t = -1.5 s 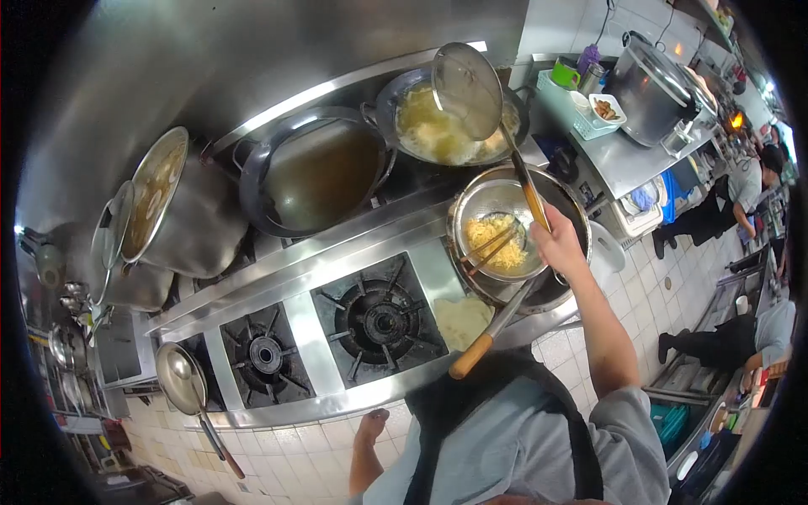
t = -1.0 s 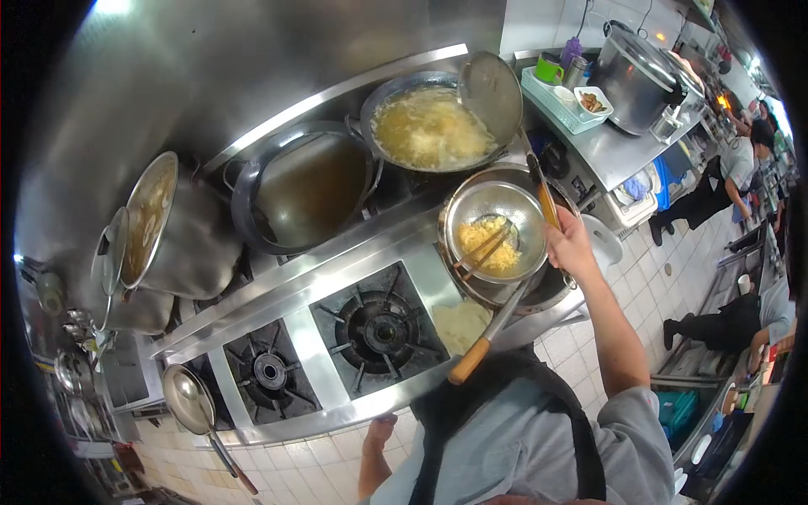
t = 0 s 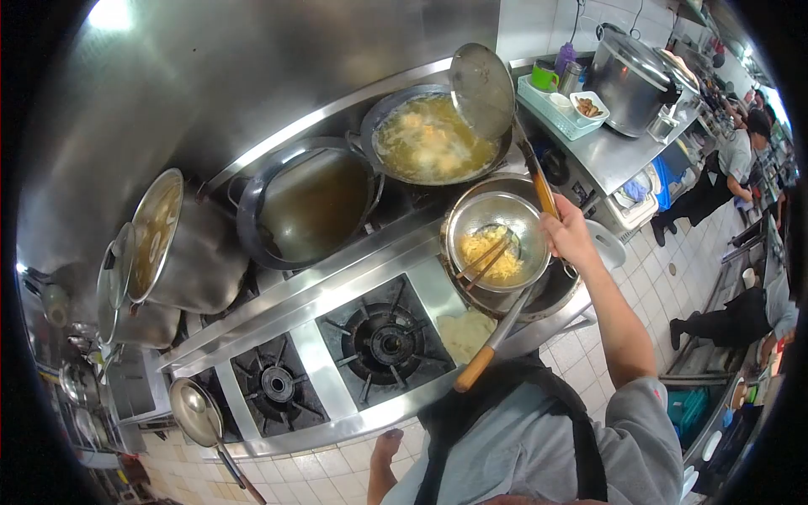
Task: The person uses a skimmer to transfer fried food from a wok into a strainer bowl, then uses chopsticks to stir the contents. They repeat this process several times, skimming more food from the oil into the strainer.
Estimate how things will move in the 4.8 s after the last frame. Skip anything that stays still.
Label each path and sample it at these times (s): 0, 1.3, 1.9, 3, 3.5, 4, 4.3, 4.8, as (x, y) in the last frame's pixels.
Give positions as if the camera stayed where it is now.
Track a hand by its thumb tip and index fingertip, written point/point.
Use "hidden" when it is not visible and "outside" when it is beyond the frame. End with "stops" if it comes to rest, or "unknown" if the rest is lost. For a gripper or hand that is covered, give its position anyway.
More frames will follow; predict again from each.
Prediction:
mesh skimmer with wooden handle: (514, 124) (451, 164) (445, 167) (480, 173) (476, 167) (478, 172) stops
left hand: (400, 432)/(401, 434) (403, 432)/(404, 432) (403, 433)/(405, 431) (497, 252)/(511, 255) (480, 227)/(487, 231) (478, 226)/(484, 232) (473, 231)/(477, 232) (467, 233)/(471, 232)
right hand: (544, 218)/(539, 199) (469, 211)/(464, 209) (467, 218)/(460, 215) (614, 319)/(607, 317) (578, 333)/(571, 334) (559, 332)/(552, 336) (553, 334)/(546, 340) (544, 343)/(538, 349)

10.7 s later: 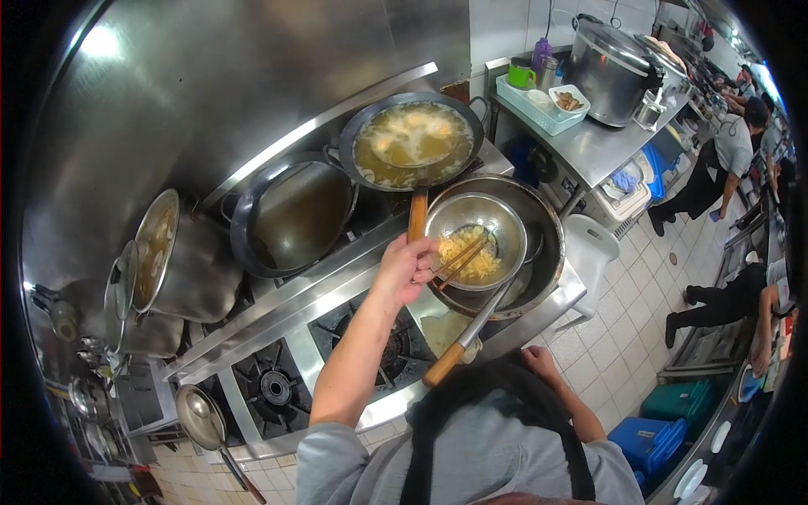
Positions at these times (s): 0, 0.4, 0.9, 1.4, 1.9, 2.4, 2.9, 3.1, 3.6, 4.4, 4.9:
mesh skimmer with wooden handle: (420, 178) (408, 176) (422, 177) (417, 173) (422, 174) (422, 177) (417, 173) (426, 176) (430, 176) (429, 177) (364, 188)
left hand: (429, 240)/(426, 237) (416, 240)/(414, 235) (429, 234)/(428, 233) (415, 233)/(414, 232) (420, 240)/(419, 236) (408, 247)/(407, 244) (401, 239)/(398, 238) (421, 236)/(419, 238) (426, 232)/(426, 235) (420, 238)/(423, 233) (402, 461)/(440, 426)

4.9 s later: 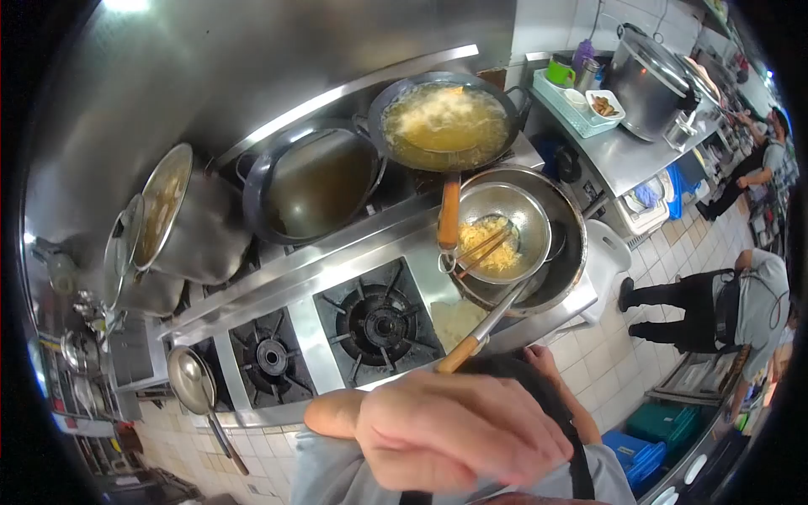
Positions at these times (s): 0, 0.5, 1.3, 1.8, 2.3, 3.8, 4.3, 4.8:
mesh skimmer with wooden handle: (452, 164) (452, 164) (452, 164) (452, 164) (452, 164) (472, 161) (458, 154) (418, 125)
left hand: (465, 486)/(517, 452) outside outside outside/(522, 496) (461, 456)/(502, 431) (441, 228)/(443, 224) (425, 224)/(428, 220) (392, 213)/(380, 186)

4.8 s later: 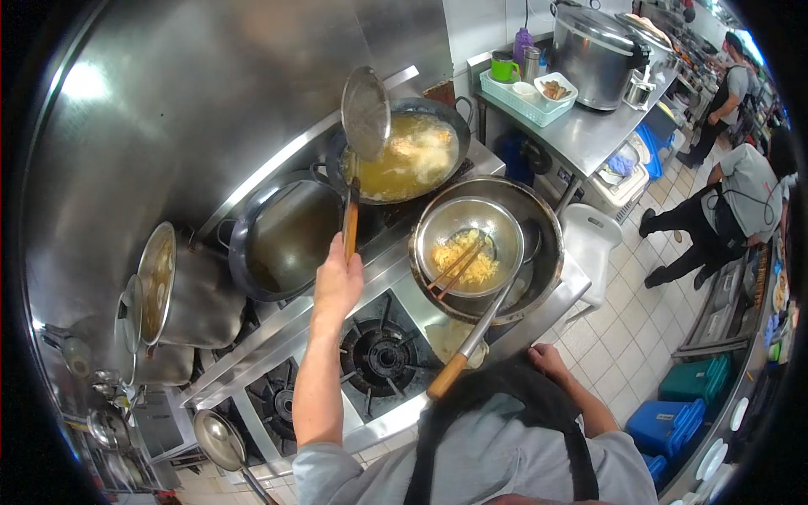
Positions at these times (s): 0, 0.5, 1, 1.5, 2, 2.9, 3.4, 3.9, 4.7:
mesh skimmer with wooden handle: (356, 170) (321, 186) (364, 204) (406, 197) (409, 193) (397, 193) stops
left hand: (354, 255)/(340, 233) (325, 268)/(310, 247) (357, 277)/(359, 279) (380, 258)/(382, 261) (402, 252)/(403, 252) (390, 259)/(390, 252) (409, 247)/(415, 243) (425, 248)/(430, 245) (434, 252)/(439, 250)

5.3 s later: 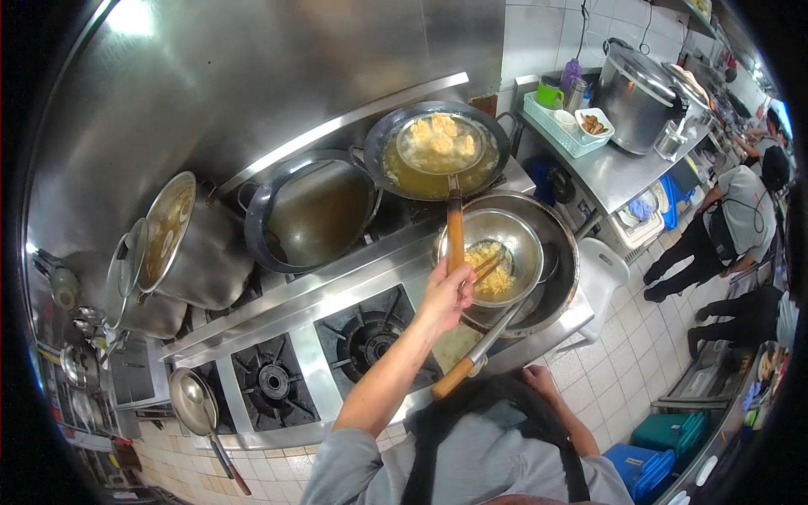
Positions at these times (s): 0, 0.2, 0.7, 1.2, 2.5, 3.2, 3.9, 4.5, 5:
mesh skimmer with wooden handle: (452, 182) (454, 188) (464, 190) stops
left hand: (468, 265)/(466, 263) (470, 259)/(471, 257) (476, 287)/(485, 287) (472, 291)/(476, 290) stops

